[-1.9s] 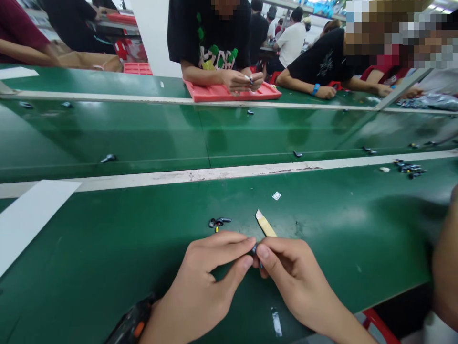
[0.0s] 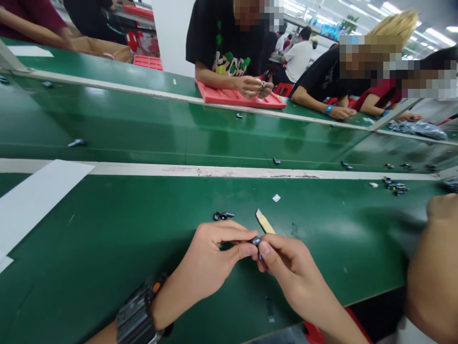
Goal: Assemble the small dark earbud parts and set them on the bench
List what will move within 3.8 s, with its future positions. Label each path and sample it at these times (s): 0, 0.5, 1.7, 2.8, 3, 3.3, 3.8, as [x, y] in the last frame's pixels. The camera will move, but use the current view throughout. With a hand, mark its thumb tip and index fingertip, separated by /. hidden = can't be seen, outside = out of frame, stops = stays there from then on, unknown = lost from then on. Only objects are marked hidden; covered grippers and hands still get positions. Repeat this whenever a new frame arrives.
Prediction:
dark blue earbud: [256, 242] [259, 244] [262, 249] [247, 255] [242, 257] [248, 254] [259, 248]
left hand: [258, 245]/[268, 241] [259, 248]/[273, 248] [255, 249]/[268, 259] [241, 255]/[241, 278] [233, 258]/[237, 278] [230, 260]/[233, 283] [255, 248]/[267, 260]
right hand: [259, 240]/[262, 269] [261, 244]/[264, 275] [261, 249]/[268, 277] [261, 267]/[251, 276] [260, 275]/[247, 272] [257, 276]/[245, 269] [260, 247]/[258, 275]

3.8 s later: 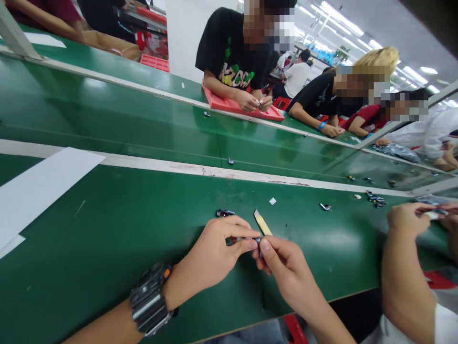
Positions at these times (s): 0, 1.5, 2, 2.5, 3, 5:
dark blue earbud: [258, 241] [260, 237] [265, 254] [262, 254] hidden hidden
left hand: [254, 240]/[265, 251] [259, 237]/[272, 248] [267, 258]/[271, 260] [259, 252]/[268, 265] [240, 251]/[242, 270] [227, 228]/[239, 229]
right hand: [259, 239]/[256, 265] [261, 236]/[257, 263] [264, 257]/[272, 284] [261, 255]/[268, 281] [257, 266]/[250, 274] [233, 251]/[235, 242]

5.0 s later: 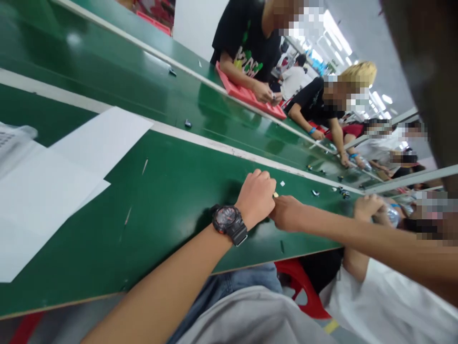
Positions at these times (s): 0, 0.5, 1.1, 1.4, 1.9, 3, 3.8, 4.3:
dark blue earbud: hidden [322, 195] [329, 190] [327, 190] [330, 199] [313, 212] [301, 183] [304, 183]
blade with yellow taped handle: [276, 195] [276, 195] [276, 195] [276, 195] [276, 195] [276, 195] [305, 197] [302, 203]
left hand: [268, 194]/[276, 196] [313, 199]/[326, 197] [312, 201]/[331, 191] [310, 199]/[322, 197] [314, 210]/[322, 215] [287, 218]/[297, 222] [293, 190]/[294, 185] [290, 195]/[303, 184]
right hand: [261, 216]/[261, 210] [312, 203]/[312, 215] [317, 197]/[317, 217] [317, 194]/[315, 217] [324, 194]/[318, 223] [315, 203]/[306, 229] [310, 195]/[301, 209] [302, 201]/[293, 206]

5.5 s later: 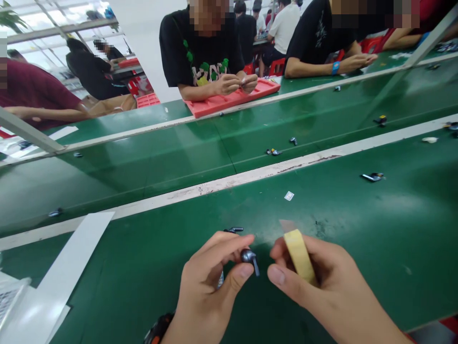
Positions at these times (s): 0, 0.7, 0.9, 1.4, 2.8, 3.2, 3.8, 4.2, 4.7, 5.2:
dark blue earbud: [250, 259] [263, 227] [258, 217] [245, 212] stops
dark blue earbud with yellow inner part: [233, 230] [233, 230] [233, 230] [231, 239] [234, 241] [235, 244] [237, 244] [233, 243] [230, 258] [236, 248]
blade with yellow taped handle: [299, 254] [279, 230] [274, 220] [269, 219] [278, 222] stops
left hand: [250, 261]/[260, 241] [231, 250]/[231, 230] [228, 244]/[229, 235] [228, 248]/[236, 236] [228, 249]/[234, 248] [225, 251]/[235, 252] [231, 253]/[239, 241] [230, 252]/[233, 241] [235, 261]/[234, 241] [234, 258]/[247, 241]
right hand: [265, 265]/[275, 273] [264, 233]/[283, 251] [260, 220]/[278, 236] [267, 223]/[264, 219] [231, 272]/[235, 244] [233, 278]/[238, 247] [235, 273]/[238, 248] [233, 262]/[235, 250] [234, 275]/[237, 262] [238, 252]/[238, 244]

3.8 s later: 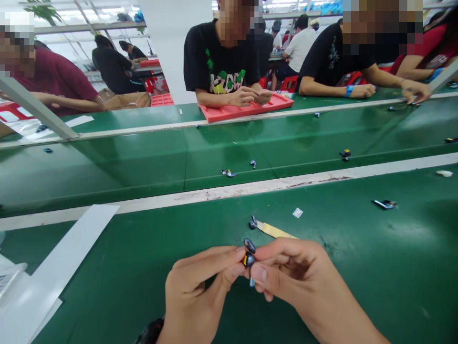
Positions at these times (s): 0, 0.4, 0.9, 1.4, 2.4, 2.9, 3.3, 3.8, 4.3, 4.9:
dark blue earbud with yellow inner part: [249, 258] [247, 256] [241, 272] [247, 262] [251, 258] [248, 257] [250, 257] [248, 258] [249, 263] [249, 267]
left hand: [242, 266]/[254, 255] [245, 266]/[250, 255] [249, 277]/[247, 254] [245, 272]/[263, 256] [242, 260]/[257, 251] [240, 261]/[246, 250] [245, 264]/[258, 251] [241, 265]/[256, 249] [244, 265]/[264, 254] [240, 267]/[257, 265]
right hand: [250, 290]/[254, 263] [249, 278]/[250, 264] [246, 291]/[250, 278] [253, 268]/[251, 257] [253, 248]/[255, 279] [252, 251]/[255, 281] [254, 250]/[254, 279] [251, 257]/[248, 278] [251, 268]/[247, 285] [249, 268]/[248, 290]

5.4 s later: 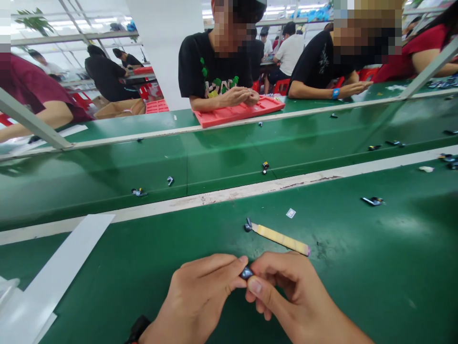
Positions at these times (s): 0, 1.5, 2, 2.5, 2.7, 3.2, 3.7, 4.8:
dark blue earbud with yellow inner part: [246, 273] [258, 277] [256, 273] [260, 278] [254, 278] [251, 284] [251, 289] [185, 238]
left hand: [245, 273]/[258, 276] [247, 282]/[274, 266] [240, 281]/[264, 261] [244, 291]/[269, 295] [239, 297]/[266, 294] [241, 288]/[259, 306] [249, 283]/[264, 284] [182, 243]/[188, 230]
right hand: [246, 279]/[246, 297] [256, 277]/[258, 298] [253, 277]/[254, 293] [263, 283]/[271, 308] [265, 285]/[257, 301] [257, 279]/[259, 307] [242, 293]/[254, 312] [185, 215]/[190, 213]

